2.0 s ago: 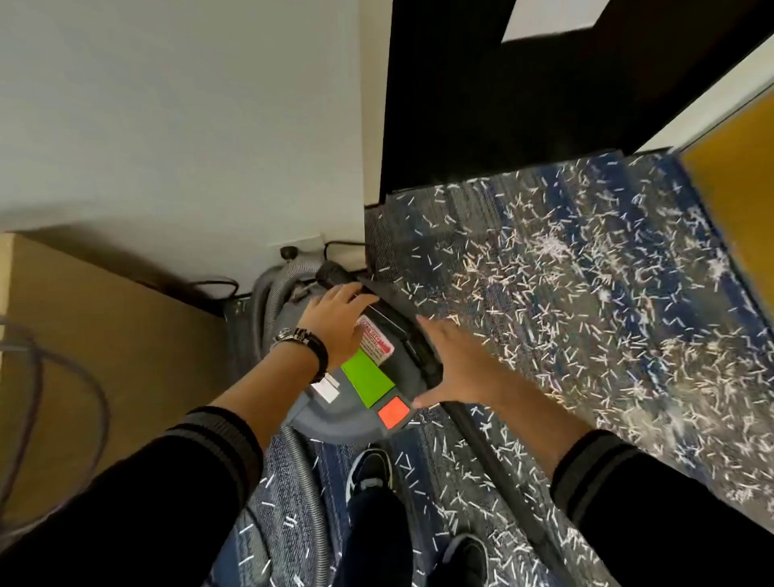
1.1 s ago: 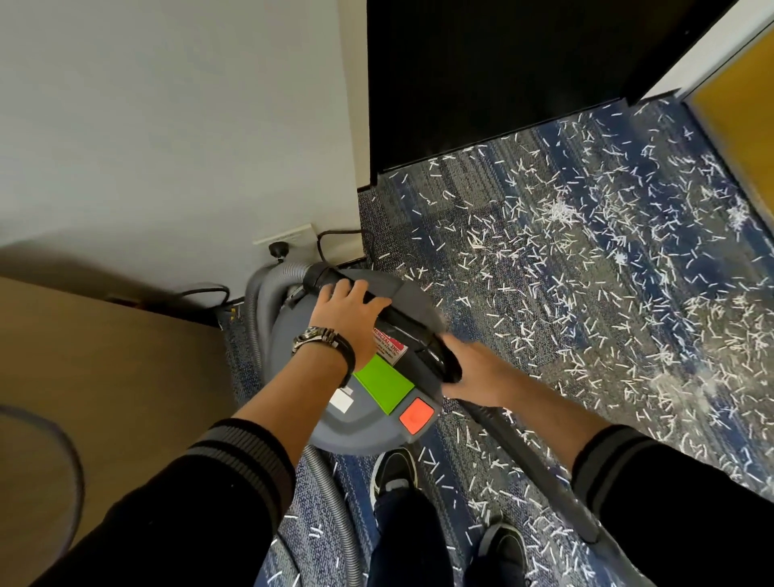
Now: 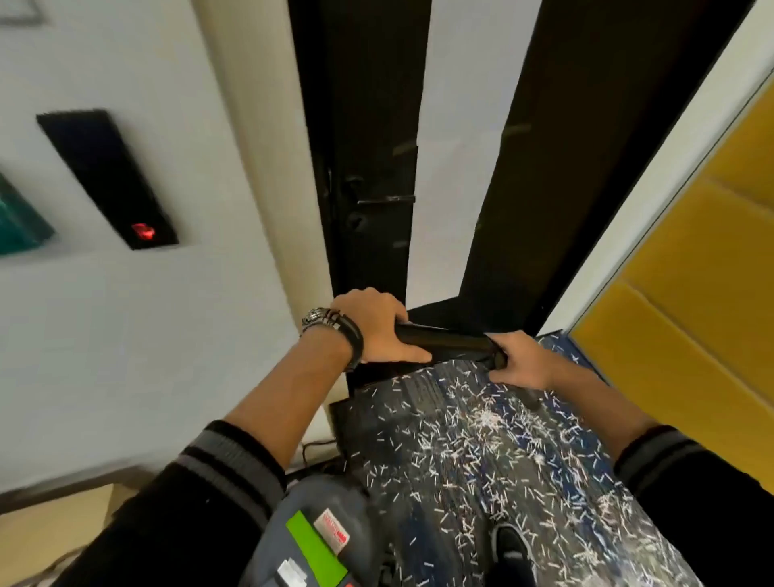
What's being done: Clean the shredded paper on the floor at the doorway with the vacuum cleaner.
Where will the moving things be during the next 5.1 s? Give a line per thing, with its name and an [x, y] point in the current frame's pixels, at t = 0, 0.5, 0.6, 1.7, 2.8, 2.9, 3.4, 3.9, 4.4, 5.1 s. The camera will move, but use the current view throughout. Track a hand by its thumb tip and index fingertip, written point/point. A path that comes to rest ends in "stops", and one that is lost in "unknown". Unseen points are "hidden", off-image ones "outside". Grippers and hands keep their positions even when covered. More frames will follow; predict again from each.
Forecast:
black vacuum handle and wand with grey hose: [469, 346] [610, 309] [618, 311] [610, 318] [602, 318] [614, 320] [643, 348] [628, 324] [632, 341] [678, 375]
left hand: [433, 348]/[407, 336] [606, 289]/[594, 275] [621, 286]/[615, 269] [615, 292]/[617, 283] [604, 308]/[605, 295] [615, 310]/[619, 297] [644, 321]/[648, 318] [638, 307]/[620, 284] [650, 316]/[615, 306] [717, 345]/[674, 332]
right hand: [492, 379]/[479, 360] [623, 323]/[610, 323] [625, 305]/[613, 316] [598, 317]/[601, 324] [589, 316]/[595, 317] [597, 318]/[607, 318] [627, 348]/[629, 354] [615, 324]/[617, 330] [623, 333]/[625, 341] [667, 366]/[661, 379]

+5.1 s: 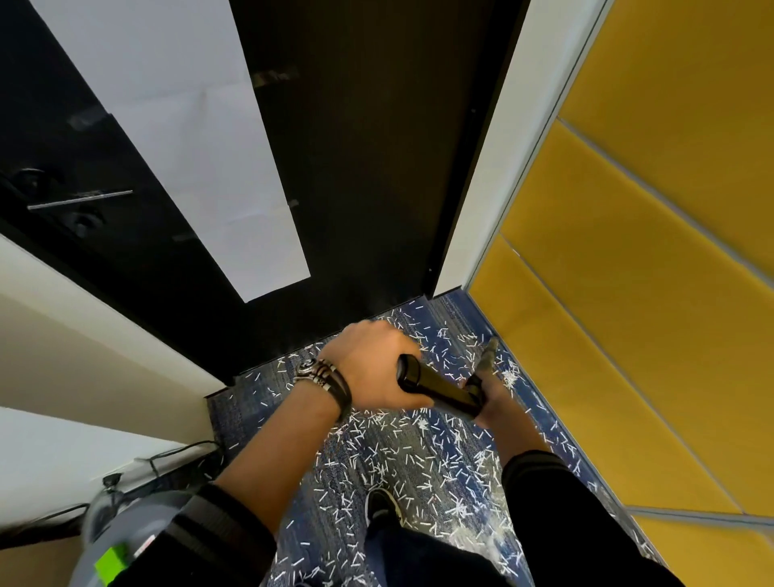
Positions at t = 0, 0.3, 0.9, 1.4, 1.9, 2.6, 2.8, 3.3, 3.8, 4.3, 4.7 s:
black vacuum handle and wand with grey hose: [452, 395] [452, 397] [469, 434] [453, 427] [446, 452] [466, 472] [475, 469] [483, 486] [455, 454] [459, 453] [447, 460]
left hand: [437, 393]/[407, 370] [428, 406]/[399, 382] [457, 440]/[440, 404] [433, 438]/[414, 406] [414, 456]/[398, 422] [439, 481]/[431, 440] [444, 481]/[428, 441] [450, 498]/[438, 453] [424, 465]/[412, 430] [423, 478]/[419, 420] [410, 490]/[404, 421]
right hand: [474, 365]/[468, 380] [474, 371]/[472, 382] [494, 408]/[486, 419] [479, 399]/[472, 413] [481, 426]/[474, 437] [499, 444]/[492, 457] [502, 452]/[499, 458] [517, 462]/[510, 473] [484, 427]/[478, 439] [490, 423]/[483, 435] [480, 423]/[474, 438]

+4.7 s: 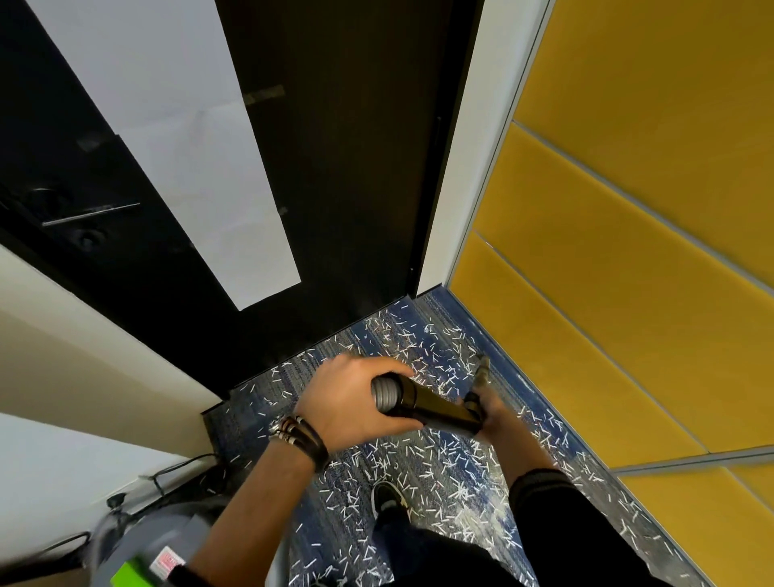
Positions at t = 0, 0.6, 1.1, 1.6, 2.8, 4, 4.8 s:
black vacuum handle and wand with grey hose: [450, 413] [449, 389] [456, 374] [448, 360] [414, 358] [404, 321] [323, 393]
left hand: [425, 422]/[412, 372] [435, 391]/[425, 354] [444, 381]/[432, 343] [438, 363]/[428, 333] [403, 360]/[394, 329] [391, 322]/[380, 302] [279, 435]/[275, 396]
right hand: [474, 388]/[470, 401] [472, 363]/[463, 378] [466, 349]/[467, 365] [455, 339]/[452, 351] [417, 345]/[414, 353] [408, 309]/[408, 317] [335, 370]/[337, 377]

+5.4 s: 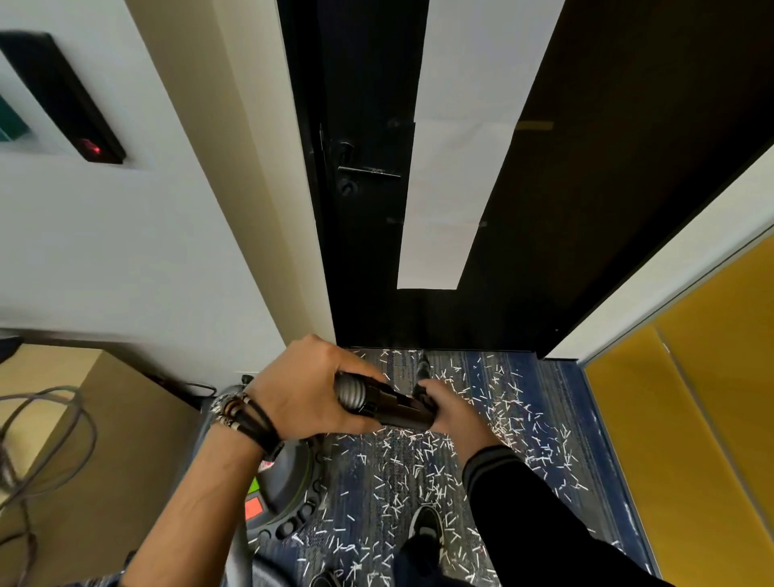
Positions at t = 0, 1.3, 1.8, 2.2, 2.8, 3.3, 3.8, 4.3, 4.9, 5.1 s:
black vacuum handle and wand with grey hose: [406, 409] [326, 433] [297, 456] [246, 482] [266, 497] [254, 487] [271, 490] [336, 487] [391, 466] [422, 440]
left hand: [380, 422]/[390, 382] [267, 478]/[278, 426] [228, 511]/[244, 453] [150, 553]/[172, 479] [155, 582]/[178, 501] [144, 570]/[169, 492] [166, 575]/[205, 498] [256, 543]/[274, 482] [335, 504]/[349, 456] [375, 475]/[386, 431]
right hand: [415, 388]/[412, 394] [344, 408]/[345, 415] [320, 414]/[318, 425] [284, 435]/[279, 447] [304, 453]/[299, 466] [299, 446]/[294, 456] [307, 446]/[302, 455] [367, 450]/[363, 460] [410, 439]/[408, 451] [432, 421]/[432, 427]

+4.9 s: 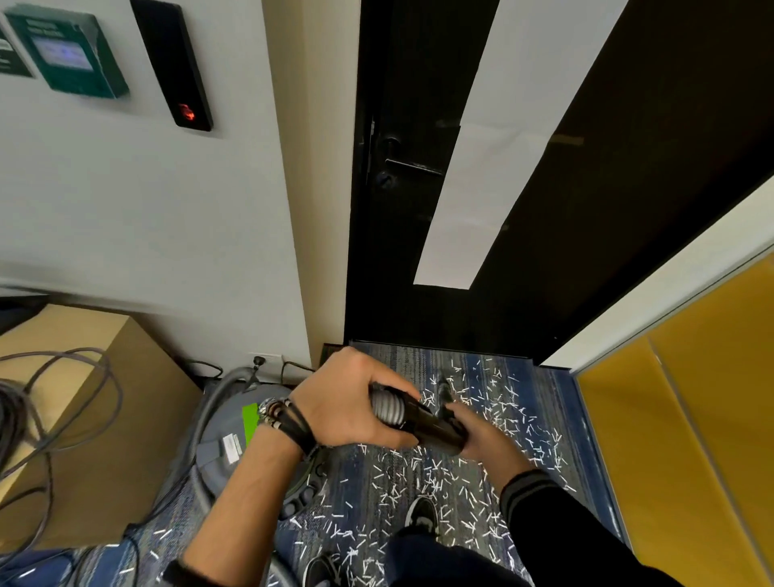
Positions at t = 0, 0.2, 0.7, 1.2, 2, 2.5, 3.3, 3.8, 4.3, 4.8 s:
black vacuum handle and wand with grey hose: [437, 427] [465, 406] [500, 408] [519, 375] [573, 402] [590, 398] [543, 440] [534, 474] [529, 450] [468, 479]
left hand: [415, 439]/[425, 401] [453, 415]/[461, 380] [497, 400]/[505, 371] [551, 365]/[555, 336] [594, 385]/[600, 356] [626, 392]/[623, 366] [569, 434]/[548, 409] [546, 493]/[540, 440] [538, 461]/[525, 414] [480, 518]/[467, 469]
right hand: [440, 414]/[437, 425] [461, 398]/[459, 405] [493, 399]/[489, 407] [493, 373]/[488, 381] [556, 394]/[552, 404] [572, 384]/[560, 389] [544, 424]/[537, 431] [533, 447]/[522, 459] [534, 431]/[528, 441] [461, 443]/[459, 457]

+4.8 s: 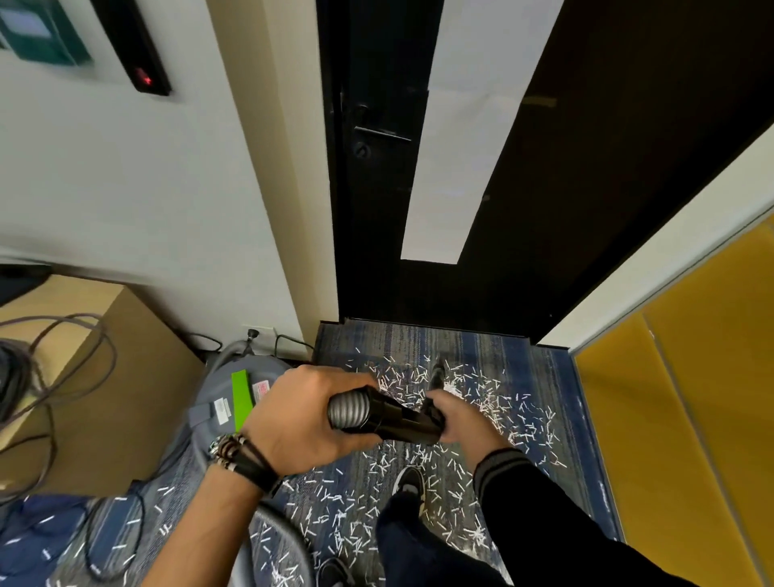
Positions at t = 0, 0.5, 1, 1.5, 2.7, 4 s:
black vacuum handle and wand with grey hose: [409, 422] [372, 437] [314, 462] [311, 468] [278, 492] [376, 550]
left hand: [384, 438]/[380, 396] [330, 469]/[331, 412] [252, 520]/[248, 451] [252, 528]/[253, 466] outside/[183, 510] outside
right hand: [421, 399]/[420, 413] [382, 416]/[386, 425] [339, 426]/[338, 437] [332, 428]/[332, 440] [295, 451]/[297, 461] [356, 488]/[362, 500]

